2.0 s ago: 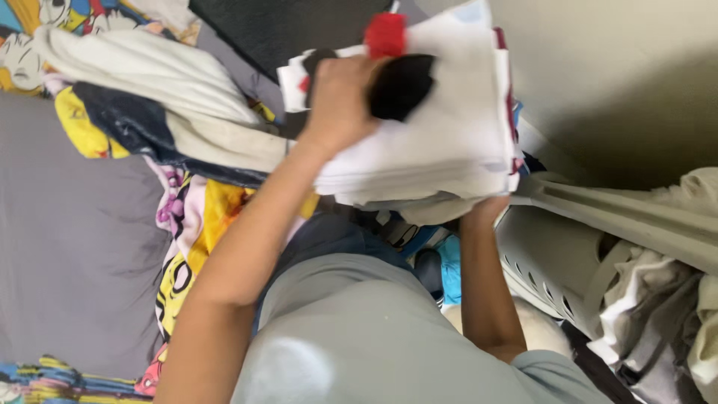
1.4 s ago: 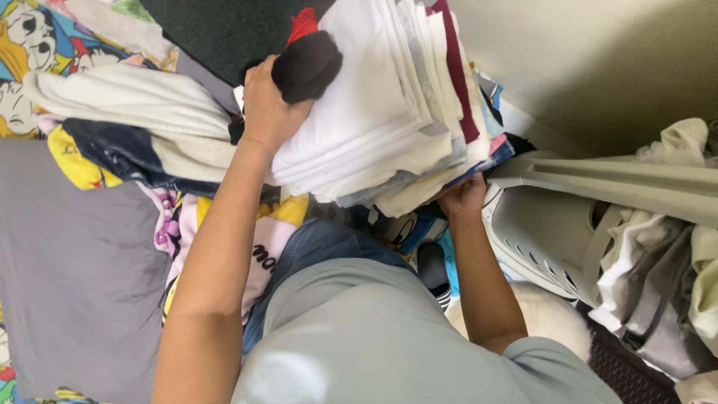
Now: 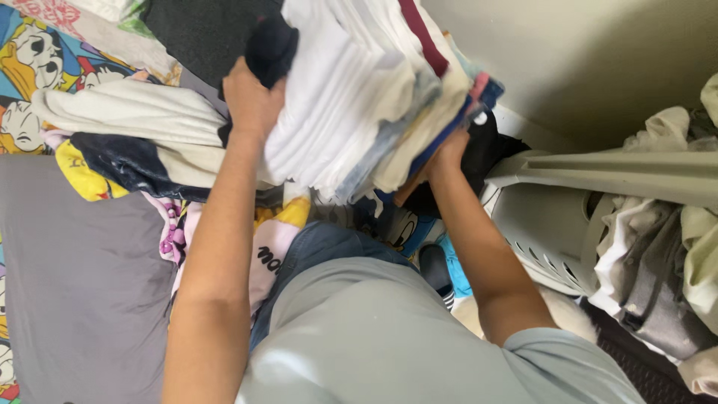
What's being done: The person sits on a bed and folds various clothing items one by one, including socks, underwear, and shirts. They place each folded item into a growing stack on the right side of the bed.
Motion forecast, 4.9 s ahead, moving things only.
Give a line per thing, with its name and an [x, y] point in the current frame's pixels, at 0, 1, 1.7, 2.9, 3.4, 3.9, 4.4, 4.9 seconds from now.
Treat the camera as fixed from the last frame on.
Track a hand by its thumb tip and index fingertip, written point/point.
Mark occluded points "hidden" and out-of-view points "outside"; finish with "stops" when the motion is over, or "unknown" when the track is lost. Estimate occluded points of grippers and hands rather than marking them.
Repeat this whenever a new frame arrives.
stack of folded clothes: [365, 101] [372, 105] [364, 111] [11, 246] [90, 267] [23, 308] [42, 318] [29, 307]
black sock: [270, 47] [278, 60] [258, 68] outside [54, 305] [11, 296] [21, 269] outside
black sock: hidden hidden hidden outside [29, 370] [8, 366] [28, 328] outside
red socks: hidden [268, 30] hidden outside [0, 338] outside outside outside
left hand: [284, 75]/[265, 64] [288, 83]/[269, 72] [273, 90]/[257, 78] outside [89, 316]/[23, 312] [39, 301]/outside [35, 275]/outside [16, 304]/outside
right hand: [464, 110]/[458, 104] [455, 139]/[468, 146] [452, 121]/[433, 98] [220, 213]/[222, 213] [162, 240]/[170, 240] [167, 258]/[178, 249] [42, 268]/[25, 258] [192, 270]/[183, 251]

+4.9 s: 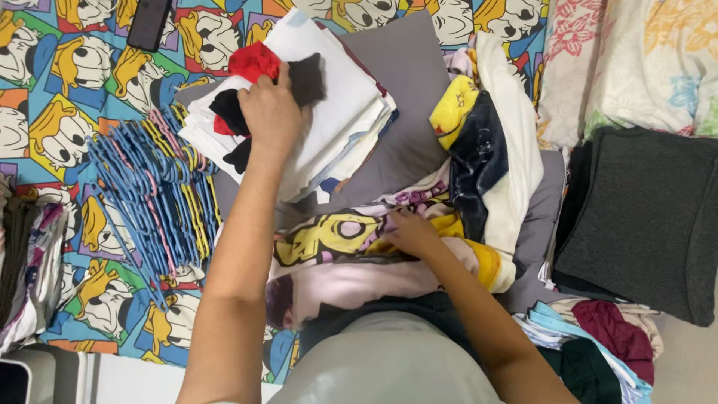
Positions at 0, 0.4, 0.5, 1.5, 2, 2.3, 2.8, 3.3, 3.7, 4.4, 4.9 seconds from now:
stack of folded clothes: [303, 118] [232, 95] stops
black sock: [305, 81] [363, 128] [401, 179] [626, 386] [634, 400] [591, 362] [573, 346] [613, 327] [443, 120] [406, 83] [429, 70]
black sock: [230, 121] [258, 152] [300, 185] hidden hidden hidden hidden hidden hidden hidden hidden
red socks: [254, 63] [297, 105] [342, 141] [570, 331] outside [583, 392] [571, 368] [567, 376] [449, 169] [404, 142] [416, 117]
pile of green, maroon and blue underwear: [589, 350] [589, 350] [589, 350] [589, 350] [584, 352] [597, 358] [581, 348] [597, 321] [446, 139] [387, 113] [381, 85]
crumpled white garment: hidden outside outside outside outside outside outside [547, 351] [472, 233] [403, 186] [401, 209]
cartoon print fleece blanket: [432, 230] [425, 262] [429, 268] [405, 242] stops
left hand: [303, 106]/[280, 61] [338, 157]/[335, 105] [362, 195]/[370, 146] [541, 349]/[561, 320] [596, 340]/[599, 344] [588, 347]/[575, 312] [575, 336]/[548, 303] [592, 335]/[586, 268] [435, 117]/[410, 74] [388, 99]/[365, 62] [415, 141]/[426, 115]
right hand: [383, 234]/[389, 210] [437, 334]/[444, 320] [442, 352]/[446, 339] [553, 368]/[612, 361] [564, 361]/[586, 352] [587, 355]/[629, 352] [583, 332]/[600, 309] [603, 341]/[603, 290] [470, 122]/[454, 92] [424, 117]/[421, 112] [398, 199]/[406, 190]

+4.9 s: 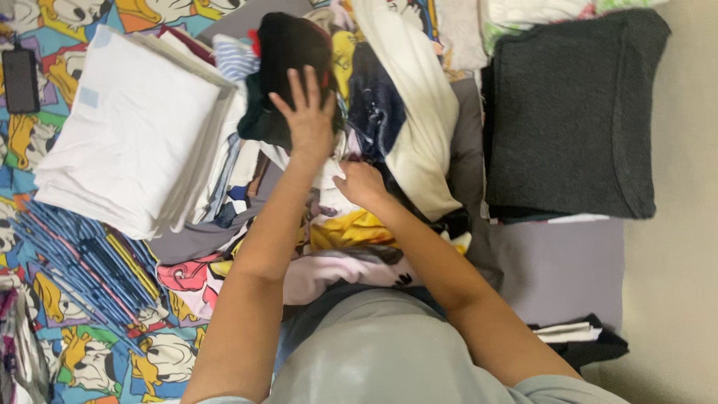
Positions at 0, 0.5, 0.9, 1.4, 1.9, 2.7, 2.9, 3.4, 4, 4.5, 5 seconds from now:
red socks: [318, 98] [314, 68] stops
crumpled white garment: [337, 189] [384, 271] [601, 365] outside [680, 279] stops
black AquaFlask bag with papers: [578, 340] [578, 340] [578, 340] [578, 340] [578, 340] [595, 319] [650, 348] [612, 378] outside [596, 396] [597, 372]
left hand: [330, 119]/[332, 89] [317, 98]/[321, 81] [327, 126]/[317, 74] [585, 257]/[571, 247] [551, 295]/[561, 266] [529, 327]/[525, 320] [603, 393]/[613, 388] [518, 382]/outside [502, 329]/[524, 309] [503, 334]/[526, 315] [524, 340]/[549, 324]
right hand: [335, 179]/[342, 169] [405, 280]/[403, 262] outside outside [547, 297]/[606, 312] [563, 311]/[579, 313] [652, 386]/[674, 384] outside [569, 340]/[596, 359] [582, 371]/[661, 379] [626, 373]/[651, 394]

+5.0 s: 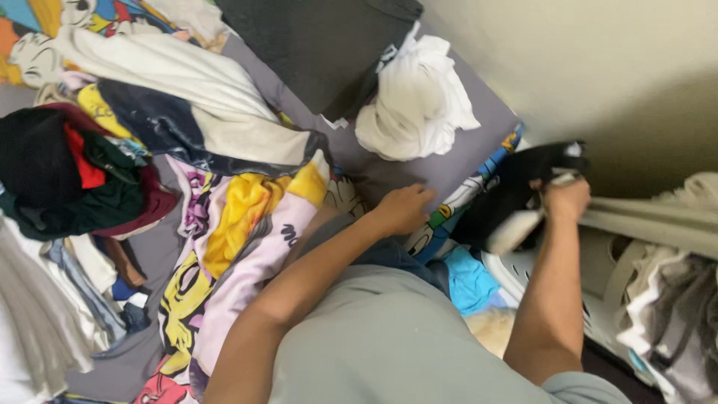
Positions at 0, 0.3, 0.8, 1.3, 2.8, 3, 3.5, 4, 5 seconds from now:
black sock: [34, 155] [34, 155] [34, 155] [34, 155] [34, 155] [30, 162] [107, 173] outside [9, 158]
black sock: hidden hidden hidden hidden hidden hidden hidden outside [135, 231]
red socks: [83, 160] [83, 160] [83, 160] [83, 160] [83, 160] [24, 178] [88, 182] [16, 180] [16, 180]
pile of green, maroon and blue underwear: [95, 189] [95, 189] [95, 189] [95, 189] [95, 189] [77, 172] [136, 173] [90, 154] [90, 154]
black AquaFlask bag with papers: [522, 196] [540, 200] [539, 200] [551, 197] hidden hidden hidden hidden hidden
left hand: [427, 222]/[436, 195] [462, 253]/[481, 198] [466, 261]/[494, 218] [464, 253]/[491, 210] [53, 218]/[35, 207] [69, 186]/[27, 181] [163, 202]/[130, 199] [10, 239]/[43, 203] [131, 246]/[119, 241]
right hand: [534, 180]/[562, 180] [562, 193]/[593, 182] [564, 225]/[589, 176] [547, 214]/[618, 167] [72, 165]/[68, 142] [63, 164]/[61, 129] [117, 174]/[121, 145] [34, 229]/[25, 225] [57, 181]/[37, 169]

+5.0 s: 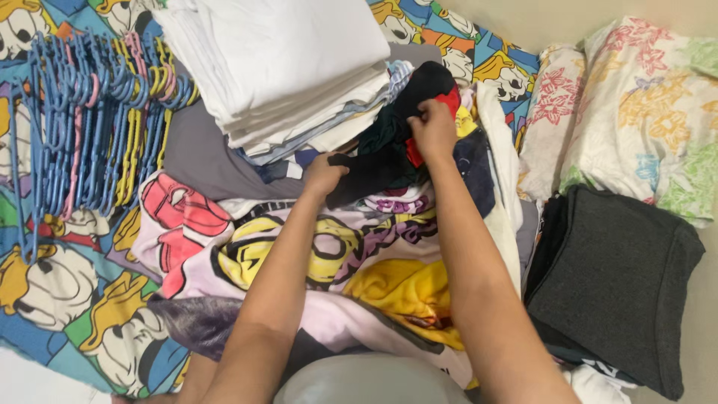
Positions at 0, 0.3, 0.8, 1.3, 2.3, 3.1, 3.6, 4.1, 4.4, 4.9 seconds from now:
black sock: [426, 88] [428, 84] [398, 182] [393, 189] [400, 164] [382, 182] [380, 181] [410, 184] [397, 171] [390, 179]
black sock: [370, 176] [372, 173] [325, 193] stops
left hand: [348, 170]/[346, 157] [346, 170]/[337, 156] [399, 179]/[396, 161] [378, 190]/[388, 170] [367, 172]/[364, 139] [390, 172]/[406, 161] [343, 157]/[342, 157] [389, 192]/[372, 190] [337, 146]/[336, 150] [334, 139]/[344, 143]
right hand: [413, 119]/[423, 107] [407, 127]/[416, 115] [406, 177]/[410, 177] [411, 195]/[411, 186] [413, 166]/[423, 152] [412, 191]/[376, 157] [393, 197]/[395, 179] [437, 173]/[432, 166] [458, 174]/[445, 163] [450, 189]/[434, 169]

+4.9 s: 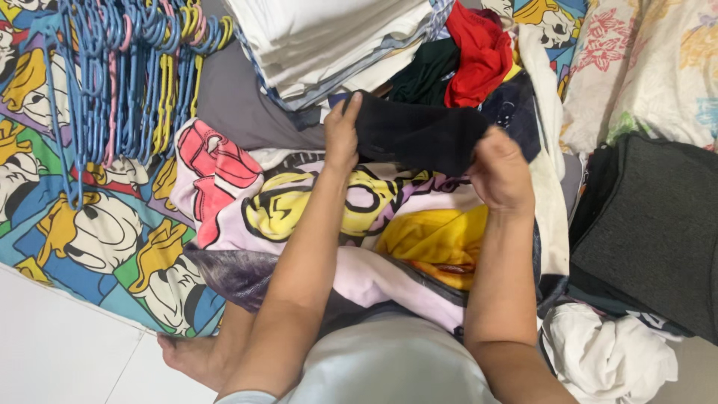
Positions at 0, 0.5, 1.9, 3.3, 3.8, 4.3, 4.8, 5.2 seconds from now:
black sock: [415, 135] [424, 135] [390, 151] [430, 114] [435, 112] [425, 117] [420, 128] [428, 121]
black sock: [344, 147] [344, 147] [344, 147] [441, 87] [447, 83] [440, 90] [438, 99] [443, 100]
left hand: [356, 94]/[365, 99] [377, 118]/[361, 105] [363, 126]/[378, 132] [414, 148]/[402, 156] [416, 166]/[413, 161] [394, 146]/[395, 146] [372, 156]/[373, 139] [419, 192]/[428, 160]
right hand: [484, 138]/[466, 118] [460, 154]/[464, 124] [451, 147]/[418, 141] [426, 145]/[434, 126] [423, 163]/[443, 147] [434, 164]/[427, 156] [424, 166]/[416, 156] [437, 152]/[440, 138]

